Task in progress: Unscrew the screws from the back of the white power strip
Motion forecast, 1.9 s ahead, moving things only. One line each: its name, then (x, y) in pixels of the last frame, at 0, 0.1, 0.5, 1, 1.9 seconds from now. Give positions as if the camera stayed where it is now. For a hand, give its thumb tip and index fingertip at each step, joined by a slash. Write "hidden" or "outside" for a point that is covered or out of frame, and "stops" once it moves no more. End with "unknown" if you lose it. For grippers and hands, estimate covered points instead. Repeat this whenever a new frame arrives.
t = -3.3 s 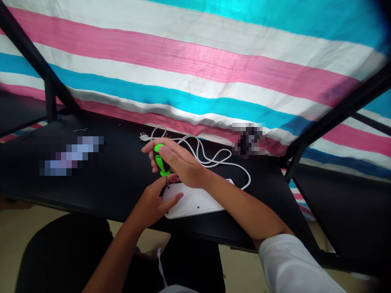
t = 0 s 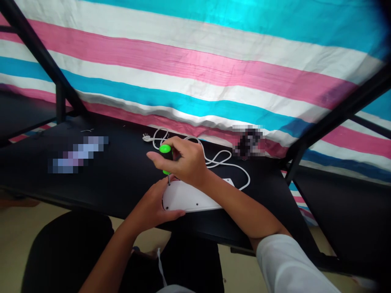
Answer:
green and black screwdriver: (167, 164) (171, 160) (172, 172) (162, 186) (153, 198)
left hand: (183, 209)/(175, 179) (182, 210)/(175, 177) (183, 210)/(176, 178) (184, 216)/(180, 178) (174, 208)/(172, 206)
right hand: (147, 152)/(165, 154) (152, 147)/(167, 149) (153, 158)/(171, 158) (141, 180)/(167, 171) (143, 188)/(158, 185)

